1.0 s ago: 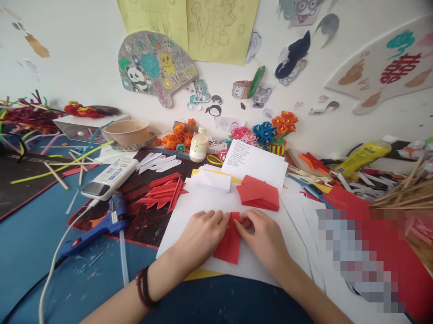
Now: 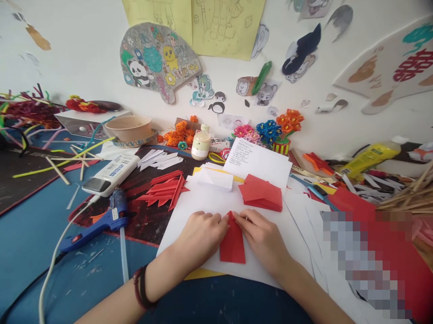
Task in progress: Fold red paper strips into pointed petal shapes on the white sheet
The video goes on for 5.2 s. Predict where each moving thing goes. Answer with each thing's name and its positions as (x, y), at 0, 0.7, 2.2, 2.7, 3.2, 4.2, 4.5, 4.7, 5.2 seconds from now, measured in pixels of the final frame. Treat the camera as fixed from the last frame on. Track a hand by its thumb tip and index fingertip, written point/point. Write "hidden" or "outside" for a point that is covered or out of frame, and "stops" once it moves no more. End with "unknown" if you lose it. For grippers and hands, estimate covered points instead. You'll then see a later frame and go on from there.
left hand: (222, 225)/(222, 225) (223, 226)/(222, 227) (223, 227)/(222, 230) (224, 227)/(222, 231) (225, 227)/(222, 230) (224, 226)/(225, 223) (224, 226)/(232, 217) (223, 226)/(231, 213) (228, 216)/(220, 219)
right hand: (242, 221)/(232, 217) (243, 221)/(234, 213) (243, 220)/(233, 212) (242, 220)/(235, 216) (241, 219)/(234, 217) (241, 223)/(235, 224) (239, 223)/(236, 228) (241, 223)/(242, 234) (240, 222)/(246, 238)

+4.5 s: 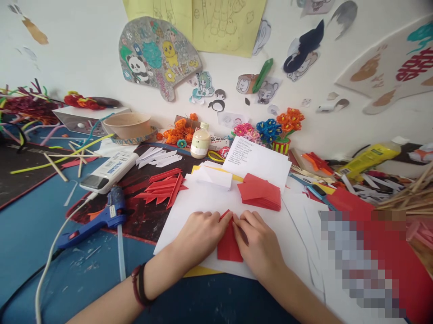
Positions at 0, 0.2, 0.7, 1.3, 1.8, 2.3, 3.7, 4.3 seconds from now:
red paper strip: (229, 238) (230, 239) (231, 239) (227, 225) (227, 212) (227, 213) (225, 221) (225, 222)
left hand: (222, 225)/(230, 216) (221, 224)/(229, 212) (227, 214)/(219, 217) (229, 215)/(228, 221) (223, 199)/(221, 206) (222, 200)/(216, 216) (219, 202)/(223, 203) (223, 204)/(227, 205)
right hand: (237, 222)/(234, 226) (239, 221)/(240, 233) (238, 221)/(244, 237) (239, 217)/(242, 227) (234, 225)/(234, 228) (231, 233)/(229, 233) (237, 219)/(237, 211) (238, 219)/(235, 209)

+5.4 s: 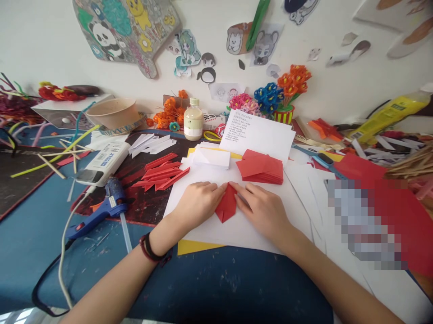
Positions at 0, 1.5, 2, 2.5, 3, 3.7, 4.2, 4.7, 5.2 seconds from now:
left hand: (222, 193)/(225, 188) (220, 194)/(224, 186) (221, 194)/(221, 191) (220, 194)/(208, 198) (225, 197)/(214, 203) (228, 197)/(222, 198) (229, 196)/(228, 190) (228, 195)/(228, 191) (227, 195)/(226, 194)
right hand: (239, 195)/(233, 184) (238, 197)/(231, 182) (241, 196)/(229, 182) (243, 197)/(231, 183) (237, 188)/(243, 188) (241, 188)/(236, 191) (241, 193)/(232, 186) stops

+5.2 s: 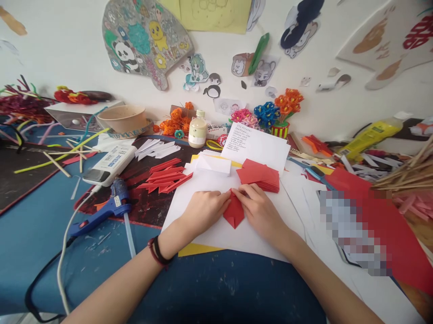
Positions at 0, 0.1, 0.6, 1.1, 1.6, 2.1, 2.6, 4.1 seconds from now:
right hand: (244, 198)/(231, 190) (244, 199)/(231, 190) (244, 199)/(231, 192) (245, 202)/(230, 192) (241, 198)/(236, 194) (242, 196)/(238, 198) stops

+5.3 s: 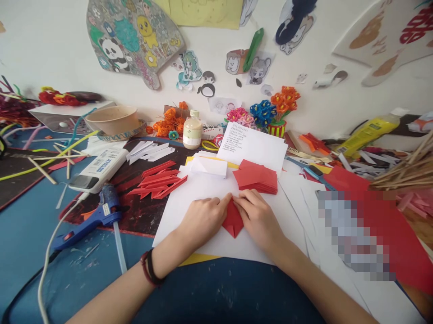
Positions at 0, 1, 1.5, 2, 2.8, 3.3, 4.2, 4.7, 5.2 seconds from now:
red paper strip: (233, 217) (232, 217) (228, 219) (230, 206) (232, 205) stops
left hand: (222, 207)/(230, 194) (226, 198)/(220, 204) (228, 202)/(227, 206) (220, 202)/(221, 199) (221, 199)/(221, 201) (220, 198)/(223, 199) (222, 204)/(222, 204) (223, 205)/(223, 205) (224, 205)/(226, 203)
right hand: (240, 201)/(231, 204) (239, 204)/(243, 218) (239, 202)/(240, 208) (240, 203)/(241, 200) (241, 202)/(243, 197) (243, 199)/(242, 199) (251, 203)/(242, 210) (251, 203)/(238, 205) (246, 202)/(236, 203)

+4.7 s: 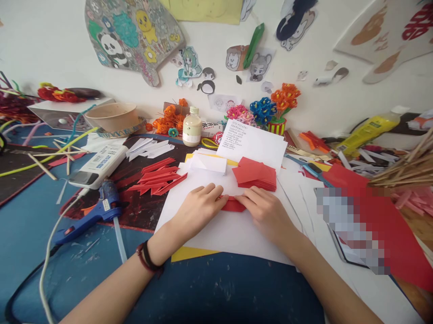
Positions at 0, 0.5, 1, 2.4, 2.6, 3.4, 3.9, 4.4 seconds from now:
red paper strip: (233, 203) (232, 204) (232, 204) (231, 203) (232, 203) (231, 205) (234, 208) (230, 219)
left hand: (222, 201)/(222, 201) (223, 202)/(225, 200) (224, 202)/(226, 200) (213, 193)/(218, 195) (215, 196)/(216, 198) (218, 194)/(216, 195) (224, 200)/(222, 203) (225, 201)/(223, 205)
right hand: (250, 199)/(237, 201) (245, 198)/(235, 200) (243, 198)/(237, 201) (260, 203)/(246, 204) (259, 202)/(246, 204) (241, 200)/(240, 199) (243, 201)/(241, 202) (229, 216)/(236, 222)

